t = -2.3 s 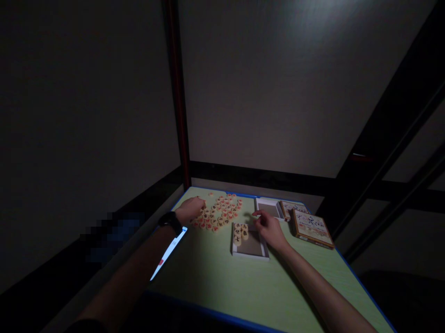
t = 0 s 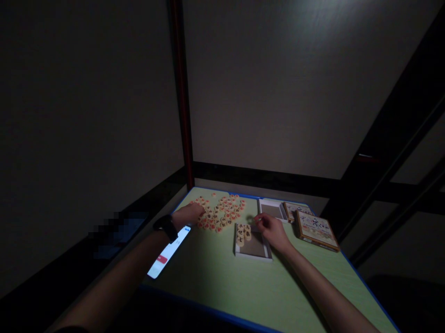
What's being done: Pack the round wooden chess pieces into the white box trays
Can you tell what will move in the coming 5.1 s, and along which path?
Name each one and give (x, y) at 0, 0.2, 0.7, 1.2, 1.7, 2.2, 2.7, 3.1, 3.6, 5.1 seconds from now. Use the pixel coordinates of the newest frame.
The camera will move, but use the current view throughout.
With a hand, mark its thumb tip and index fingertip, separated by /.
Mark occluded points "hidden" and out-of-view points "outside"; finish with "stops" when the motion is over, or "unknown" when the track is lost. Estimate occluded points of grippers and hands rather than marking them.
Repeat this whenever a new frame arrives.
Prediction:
round wooden chess piece: hidden hidden hidden hidden hidden hidden (257, 222) (256, 233) (251, 243) (248, 243)
round wooden chess piece: hidden hidden hidden hidden hidden hidden (245, 214) (242, 219) (242, 217) (252, 230)
left hand: (195, 221)/(200, 220) (196, 220)/(201, 220) (196, 215)/(200, 217) (192, 220)/(195, 221) (197, 218)/(200, 219) (251, 218)/(249, 215) (245, 219)/(247, 214) (241, 223)/(244, 218) (240, 220)/(244, 216) (253, 235)/(255, 224)
right hand: (259, 224)/(254, 222) (259, 224)/(253, 222) (258, 224)/(253, 222) (259, 224)/(253, 222) (259, 224)/(254, 222) (252, 224)/(247, 212) (256, 226)/(253, 220) (256, 237)/(255, 230) (258, 248)/(251, 243) (250, 227)/(254, 223)

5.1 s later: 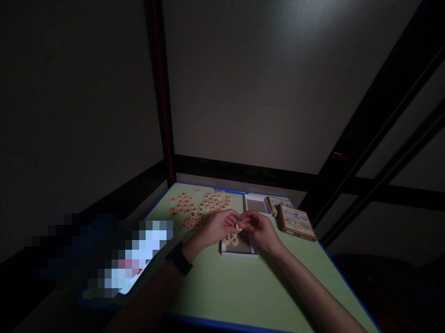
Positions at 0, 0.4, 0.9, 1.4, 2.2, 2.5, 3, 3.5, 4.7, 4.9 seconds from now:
round wooden chess piece: (238, 227) (239, 224) (233, 237) (233, 239) hidden hidden hidden hidden hidden hidden
round wooden chess piece: hidden hidden (232, 216) (233, 222) (237, 226) (238, 229) (234, 239) stops
left hand: (239, 232)/(242, 220) (240, 225)/(239, 220) (233, 216)/(233, 214) (230, 220)/(236, 215) (237, 225)/(239, 217) (236, 225)/(239, 219) (225, 218)/(228, 217) stops
right hand: (237, 224)/(240, 219) (238, 223)/(240, 218) (239, 243)/(237, 240) (238, 242)/(236, 239) (239, 229)/(236, 225) (239, 233)/(239, 232) (239, 244)/(237, 239) (240, 246)/(239, 246) (241, 247)/(235, 239) (243, 247)/(237, 240)

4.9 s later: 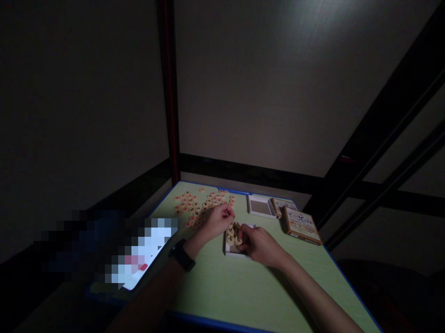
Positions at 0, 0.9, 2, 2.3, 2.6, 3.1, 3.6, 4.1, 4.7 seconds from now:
left hand: (229, 219)/(233, 217) (230, 220)/(233, 218) (183, 220)/(188, 222) (185, 221)/(190, 225) (185, 214)/(191, 219) (204, 218)/(209, 221) (204, 216)/(209, 216) (209, 217)/(215, 219) (242, 243)/(241, 219)
right hand: (246, 248)/(241, 241) (240, 246)/(242, 244) (251, 230)/(244, 226) (251, 230)/(244, 230) (251, 230)/(243, 229) (251, 230)/(243, 230) (250, 231)/(245, 231) (250, 231)/(244, 230) (241, 240)/(232, 232)

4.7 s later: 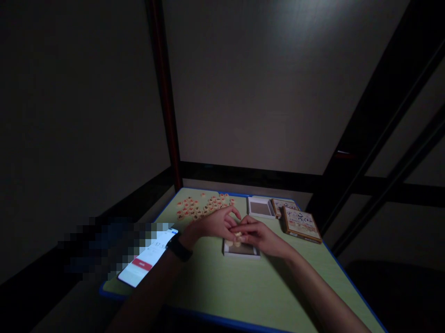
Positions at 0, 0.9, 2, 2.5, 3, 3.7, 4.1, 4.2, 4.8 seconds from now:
round wooden chess piece: (238, 235) (233, 245) (227, 247) stops
round wooden chess piece: hidden hidden (232, 219) (239, 233) (242, 242) (230, 248) (229, 247) (229, 247) hidden
left hand: (238, 243)/(238, 220) (232, 219)/(227, 212) (235, 226)/(233, 214) (236, 242)/(239, 226) (221, 241)/(221, 236) (221, 244)/(222, 240) (221, 245)/(222, 241) (222, 245)/(222, 241) (212, 221)/(213, 221)
right hand: (237, 239)/(229, 233) (236, 247)/(232, 253) (240, 229)/(239, 235) (239, 239)/(235, 239) (241, 251)/(238, 245) (226, 257)/(228, 250) (225, 257)/(225, 247) (225, 256)/(225, 247) (229, 240)/(233, 240)

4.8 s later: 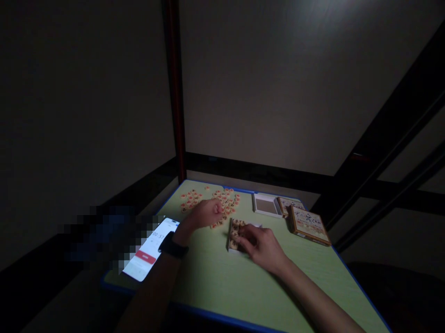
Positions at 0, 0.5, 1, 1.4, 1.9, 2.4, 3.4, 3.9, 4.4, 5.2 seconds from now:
left hand: (217, 216)/(218, 216) (182, 206)/(187, 205) (184, 211)/(188, 210) (199, 210)/(202, 211) (201, 206)/(206, 207) (200, 206)/(203, 204) (204, 201)/(204, 203) (212, 204)/(215, 203) (219, 203)/(222, 206) (239, 227)/(230, 227)
right hand: (236, 237)/(239, 237) (247, 225)/(245, 231) (247, 225)/(247, 233) (247, 225)/(248, 233) (247, 225)/(249, 234) (246, 225)/(248, 234) (251, 219)/(250, 227) (251, 220)/(251, 230) (250, 220)/(248, 226) (255, 245)/(253, 255)

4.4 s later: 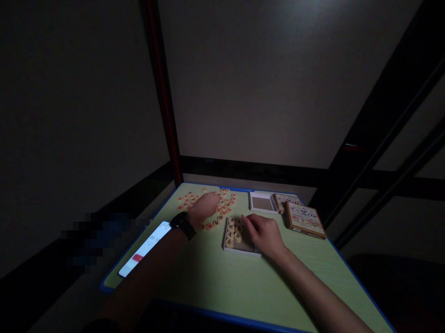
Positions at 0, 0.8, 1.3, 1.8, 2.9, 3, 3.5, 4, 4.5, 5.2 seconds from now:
round wooden chess piece: hidden hidden hidden hidden (220, 217) (221, 217) (231, 214) (243, 236) (239, 237) (238, 236)
left hand: (215, 203)/(218, 207) (234, 226)/(226, 226) (229, 234)/(223, 240) (224, 218)/(220, 225) (221, 221)/(220, 216) (220, 221)/(221, 218) (231, 216)/(231, 214) (234, 223)/(233, 224) (224, 233)/(221, 241) (224, 235)/(222, 244)
right hand: (244, 219)/(244, 224) (251, 243)/(249, 253) (247, 248)/(243, 258) (247, 245)/(243, 253) (247, 222)/(243, 225) (247, 222)/(243, 225) (244, 217)/(245, 222) (238, 238)/(247, 233) (239, 245)/(244, 244) (256, 227)/(256, 230)

